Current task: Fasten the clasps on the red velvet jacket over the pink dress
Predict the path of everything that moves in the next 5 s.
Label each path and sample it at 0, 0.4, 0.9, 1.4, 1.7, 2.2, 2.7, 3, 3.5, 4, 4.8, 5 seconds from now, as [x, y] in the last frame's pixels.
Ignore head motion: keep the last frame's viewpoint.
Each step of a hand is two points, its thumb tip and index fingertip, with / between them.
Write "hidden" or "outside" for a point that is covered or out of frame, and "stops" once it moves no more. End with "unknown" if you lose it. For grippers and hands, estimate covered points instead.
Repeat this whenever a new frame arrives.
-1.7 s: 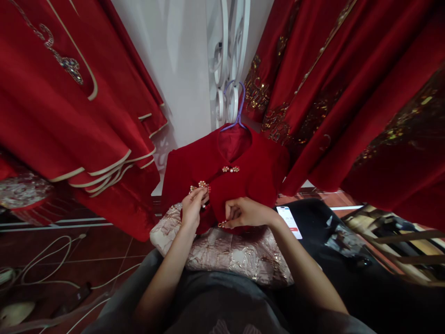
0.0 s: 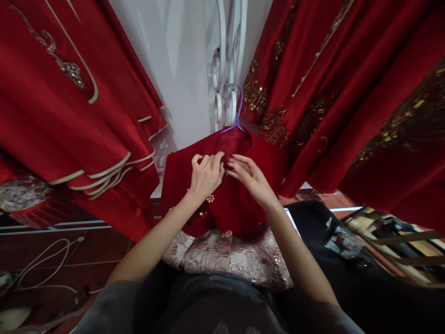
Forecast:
red velvet jacket: [226, 184] [229, 157] [227, 159] [239, 187] stops
pink brocade dress: [229, 256] [229, 256] [229, 256] [231, 228] [231, 227] [231, 227] [232, 239] stops
left hand: [222, 167]/[224, 155] [180, 153]/[179, 132] [186, 155]/[183, 155] [174, 168]/[176, 150] [190, 158]/[192, 154] [171, 158]/[173, 161] [206, 184]/[208, 185] [226, 186]/[223, 190] [218, 187]/[218, 190] [219, 187]/[220, 190] [219, 186]/[221, 190] [223, 185]/[225, 189]
right hand: [234, 167]/[232, 159] [265, 151]/[270, 146] [268, 136]/[272, 150] [276, 148]/[277, 155] [279, 157]/[276, 155] [295, 158]/[292, 157] [278, 185]/[276, 187] [278, 166]/[276, 167] [311, 171]/[309, 171] [308, 163]/[306, 161] [306, 157]/[302, 156] [281, 148]/[277, 148]

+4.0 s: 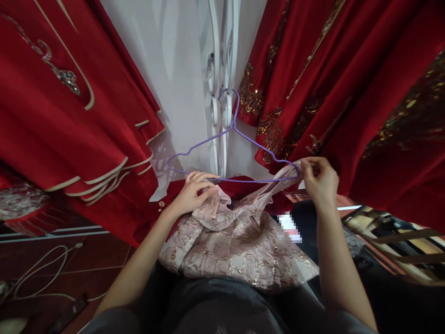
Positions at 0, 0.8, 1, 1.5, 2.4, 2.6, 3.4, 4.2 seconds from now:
red velvet jacket: [238, 189] [238, 189] [238, 189] [238, 189] [238, 189] [238, 189] [238, 189] [202, 166]
pink brocade dress: [233, 238] [231, 239] [232, 240] [227, 230] stops
left hand: [216, 189]/[218, 192] [217, 189]/[219, 192] [221, 187]/[222, 191] [164, 168]/[165, 167] [166, 176]/[163, 178] [165, 177]/[162, 179] [190, 156]/[193, 146] [184, 140]/[187, 135]
right hand: [305, 163]/[303, 162] [303, 157]/[299, 156] [277, 150]/[274, 149] stops

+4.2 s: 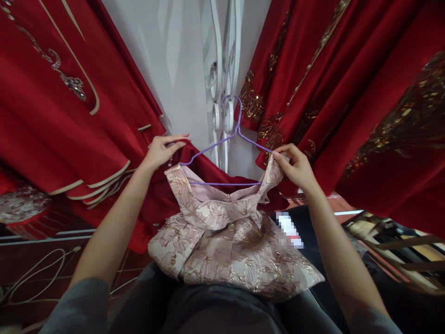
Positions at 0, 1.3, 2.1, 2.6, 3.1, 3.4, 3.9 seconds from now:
red velvet jacket: [205, 171] [225, 161] [230, 165] [232, 168] [232, 168] [232, 168] [235, 170]
left hand: [187, 144]/[190, 140] [198, 139]/[203, 139] [171, 150]/[177, 140] [169, 161]/[172, 154] [178, 156]/[177, 155] [179, 157]/[177, 158] [182, 156]/[180, 157]
right hand: [276, 153]/[276, 156] [245, 147]/[250, 141] [308, 153]/[303, 148] [314, 162]/[315, 157] [331, 152]/[338, 144] [306, 180]/[316, 153] unknown

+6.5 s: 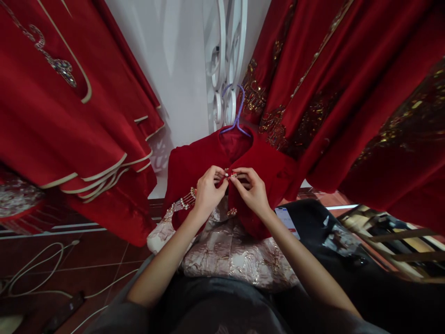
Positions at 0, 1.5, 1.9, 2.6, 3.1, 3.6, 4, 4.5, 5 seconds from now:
left hand: [226, 179]/[225, 176] [224, 176]/[228, 175] [203, 191]/[198, 185] [205, 185]/[205, 184] [209, 190]/[209, 187] [183, 205]/[188, 198] [193, 218]/[196, 208] [202, 219]/[201, 215] [207, 218]/[205, 215]
right hand: [234, 178]/[234, 172] [232, 190]/[240, 169] [237, 205]/[242, 195] [215, 186]/[222, 180] [214, 186]/[217, 181] [229, 191]/[228, 194] [217, 220]/[219, 210] [221, 220]/[220, 216] [208, 212]/[208, 211]

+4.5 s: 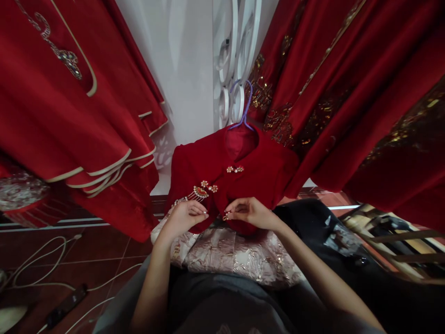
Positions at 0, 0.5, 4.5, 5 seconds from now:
left hand: [206, 216]/[205, 212] [211, 215]/[209, 212] [208, 188]/[211, 184] [206, 201]/[209, 200]
right hand: [226, 218]/[225, 214] [213, 209]/[212, 208] [290, 217]/[293, 223] [232, 222]/[229, 216]

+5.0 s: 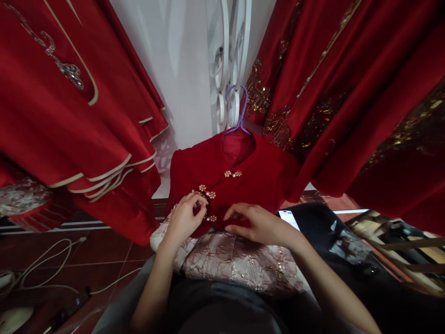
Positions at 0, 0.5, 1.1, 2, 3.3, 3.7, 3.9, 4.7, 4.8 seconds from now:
red velvet jacket: [228, 184] [228, 183] [228, 184] [228, 184] [229, 185] [230, 186] [230, 187] [230, 155] [232, 154]
left hand: [203, 206]/[207, 205] [208, 222]/[207, 217] [210, 219]/[207, 219] [208, 198]/[207, 189] [214, 190]/[217, 183] [234, 175]/[235, 172] [236, 178]/[240, 176] [181, 149]/[182, 134] [181, 147]/[183, 138]
right hand: [228, 228]/[226, 221] [220, 226]/[217, 215] [217, 224]/[210, 205] [223, 221]/[219, 208] [234, 221]/[228, 210] [238, 225]/[234, 215] [240, 214]/[238, 207] [259, 162]/[272, 153] [265, 158]/[280, 152]

